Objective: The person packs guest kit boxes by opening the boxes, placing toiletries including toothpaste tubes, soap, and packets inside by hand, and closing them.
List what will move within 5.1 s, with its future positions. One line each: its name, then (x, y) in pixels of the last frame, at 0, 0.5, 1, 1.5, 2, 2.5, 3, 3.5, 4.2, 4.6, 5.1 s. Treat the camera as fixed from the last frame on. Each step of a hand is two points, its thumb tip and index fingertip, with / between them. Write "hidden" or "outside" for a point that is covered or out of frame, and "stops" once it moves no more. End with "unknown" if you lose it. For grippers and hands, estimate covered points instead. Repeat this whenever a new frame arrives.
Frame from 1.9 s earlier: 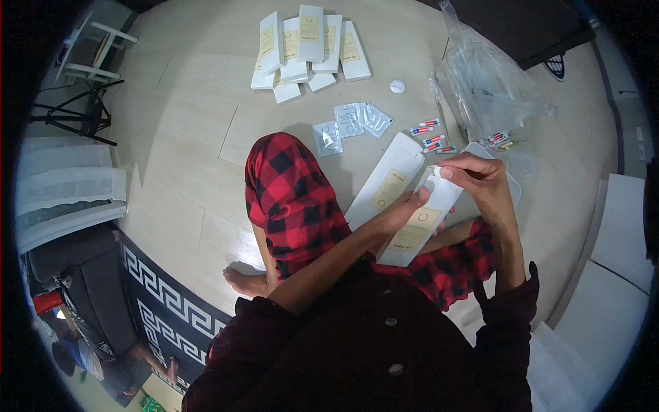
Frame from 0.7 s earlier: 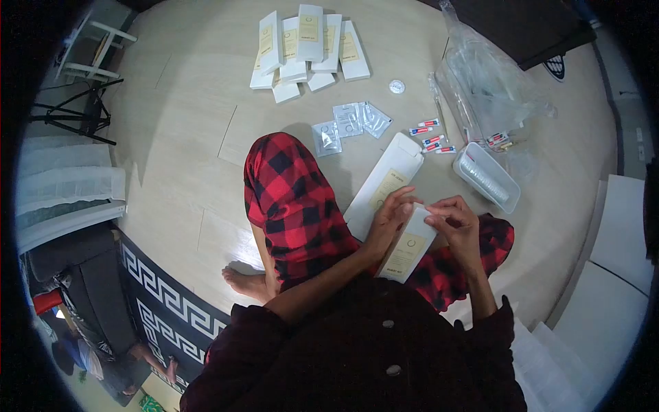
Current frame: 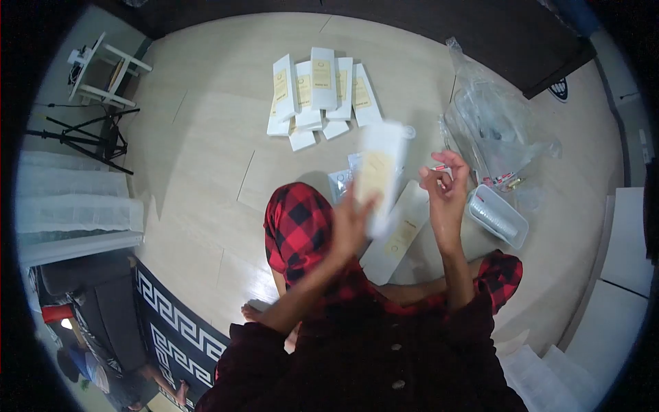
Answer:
white guest kit box with yellow label: (378, 177) (299, 74) (301, 81) stops
white guest kit box with yellow label: (397, 235) (397, 235) (397, 235) (404, 224) (416, 229) (427, 232) (425, 239) (411, 214) (419, 259) (414, 262) (422, 256)
left hand: (374, 197)/(355, 174) (299, 79)/(288, 65) (345, 111)/(326, 93) (402, 260)/(393, 219) (421, 255)/(396, 208) (441, 252)/(414, 198) (409, 208)/(404, 213) (384, 212)/(382, 223) (421, 249)/(420, 220) (418, 245)/(419, 220) (431, 260)/(410, 216)
right hand: (423, 171)/(444, 151) (416, 189)/(418, 179) (411, 217)/(425, 194) (409, 206)/(425, 197) (435, 216)/(437, 202) (441, 231)/(438, 222) (442, 219)/(430, 217) (421, 245)/(426, 228) (436, 245)/(444, 227) (436, 242)/(439, 228) (434, 244)/(438, 231)

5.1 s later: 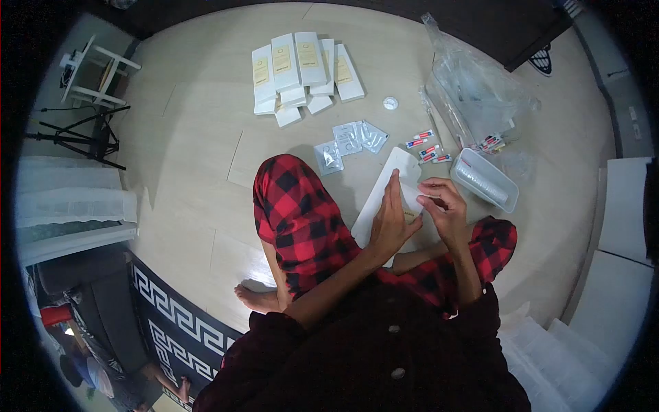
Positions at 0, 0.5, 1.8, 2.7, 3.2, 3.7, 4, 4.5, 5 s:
white guest kit box with yellow label: (409, 209) (420, 202) (398, 180) (371, 152) (360, 161) (352, 151) (343, 157) (365, 151) (370, 155)
mini toothpaste tube: (442, 159) (442, 159) hidden (387, 119) hidden hidden hidden hidden hidden
left hand: (419, 219)/(394, 171) (426, 218)/(405, 166) (416, 192)/(375, 129) (385, 164)/(357, 140) (375, 154)/(349, 138) (368, 155)/(335, 140) (360, 155)/(326, 141) (375, 165)/(349, 137) (379, 164)/(351, 139)
right hand: (420, 199)/(423, 185) (423, 191)/(419, 175) (432, 149)/(428, 143) (405, 122)/(404, 114) (389, 114)/(383, 104) (353, 128)/(352, 110) (375, 144)/(382, 131) (404, 134)/(390, 123) (422, 105)/(424, 100)

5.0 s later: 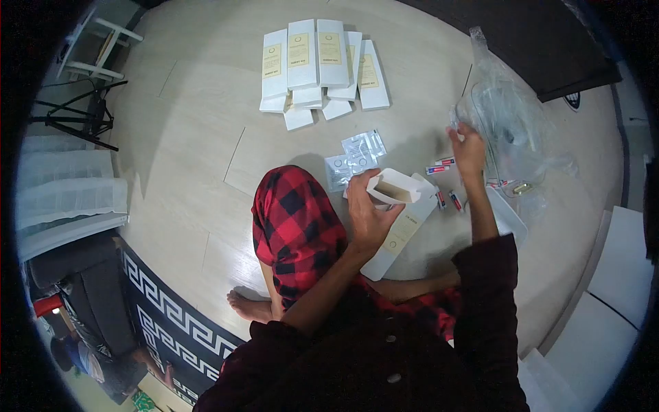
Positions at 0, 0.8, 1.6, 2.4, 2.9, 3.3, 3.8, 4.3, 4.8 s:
white guest kit box with yellow label: (391, 192) (407, 243) (427, 274) (411, 288) (409, 301) (411, 305) (414, 305) (417, 299) (415, 299)
toothbrush in clear wrapper: (456, 139) (456, 287) hidden hidden hidden hidden hidden hidden hidden
left hand: (399, 201)/(374, 171) (430, 246)/(400, 223) (437, 273)/(414, 231) (417, 266)/(423, 259) (417, 279)/(422, 271) (428, 278)/(430, 270) (429, 274)/(430, 271) (421, 280)/(430, 267) (422, 268)/(432, 257)
right hand: (453, 131)/(456, 126) (445, 311)/(518, 293) (436, 262)/(450, 240) (437, 263)/(431, 262) (436, 283)/(439, 269) (440, 281)/(438, 269) (442, 278)/(439, 273) (449, 267)/(443, 262) (441, 271)/(439, 261)

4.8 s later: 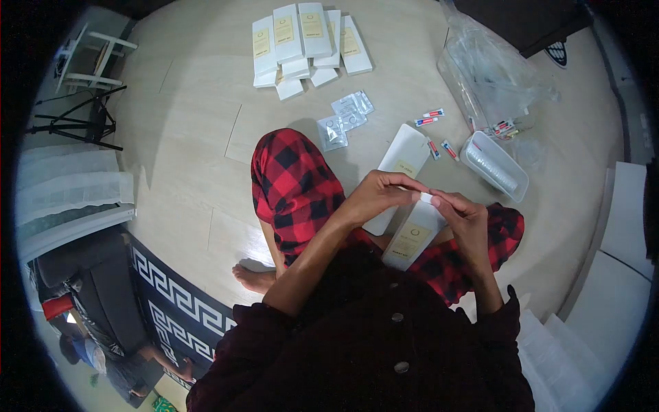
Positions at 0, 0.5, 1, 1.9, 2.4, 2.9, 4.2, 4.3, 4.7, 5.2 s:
white guest kit box with yellow label: (414, 234) (411, 234) (411, 231) (412, 236) (412, 235) (414, 181) (285, 28) stops
plastic-wrapped roll of round soaps: (494, 168) (494, 168) (494, 168) (494, 168) (494, 168) (494, 168) (486, 156) (492, 159) (437, 210) (445, 208)
left hand: (416, 198)/(425, 187) (420, 191)/(423, 188) (412, 194)/(415, 192) (417, 205)/(422, 200) (414, 213)/(420, 200) (405, 198)/(402, 172) (417, 108)/(401, 70) (429, 121)/(421, 99) (434, 177)/(450, 179) (428, 225)/(441, 185)
right hand: (437, 200)/(434, 193) (433, 197)/(433, 188) (442, 202)/(439, 194) (443, 207)/(440, 203) (433, 218)/(435, 200) (428, 141)/(427, 121) (490, 172)/(490, 150) (496, 178)/(500, 152) (470, 216)/(476, 196) (466, 225)/(471, 205)

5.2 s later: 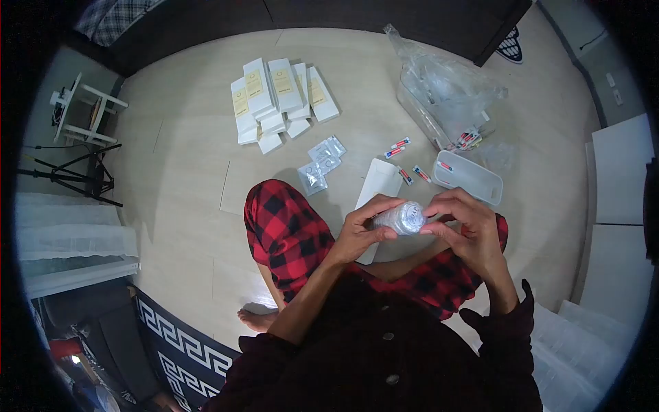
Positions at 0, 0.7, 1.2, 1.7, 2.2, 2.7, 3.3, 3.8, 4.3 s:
plastic-wrapped roll of round soaps: (402, 218) (393, 234) (378, 245) (378, 235) (382, 232) (383, 223) (389, 229) (385, 235) (381, 244)
left hand: (396, 239)/(403, 203) (389, 241)/(396, 216) (381, 229)/(397, 217) (392, 251)/(394, 232) (392, 245)/(390, 223) (395, 237)/(386, 211) (402, 243)/(395, 218) (402, 238)/(397, 213) (382, 217)/(395, 215)
right hand: (427, 230)/(426, 212) (421, 235)/(415, 219) (418, 236)/(408, 221) (399, 227)/(396, 226) (403, 231)/(403, 222) (401, 216)/(405, 214) (412, 224)/(408, 219) (415, 211)/(410, 222) (416, 213)/(411, 221)

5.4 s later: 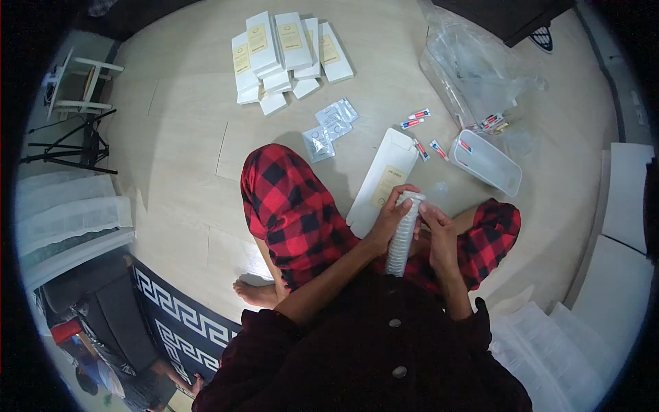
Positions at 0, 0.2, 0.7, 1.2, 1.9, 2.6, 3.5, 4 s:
plastic-wrapped roll of round soaps: (403, 235) (406, 237) (400, 241) (402, 221) (419, 221) (416, 224) (479, 161) (492, 162)
bunch of round white soaps: hidden hidden hidden hidden (398, 206) (403, 204) (390, 98) (386, 96)
left hand: (409, 199)/(416, 190) (419, 206)/(420, 194) (406, 208)/(404, 196) (406, 204)/(399, 185) (412, 232)/(411, 200) (409, 217)/(411, 189) (401, 109)/(389, 85) (253, 169)/(240, 159)
right hand: (425, 207)/(415, 210) (431, 212)/(429, 208) (437, 221)/(426, 221) (401, 239)/(409, 227) (424, 235)/(428, 217) (418, 225)/(430, 232) (478, 161)/(480, 156) (446, 165)/(448, 155)

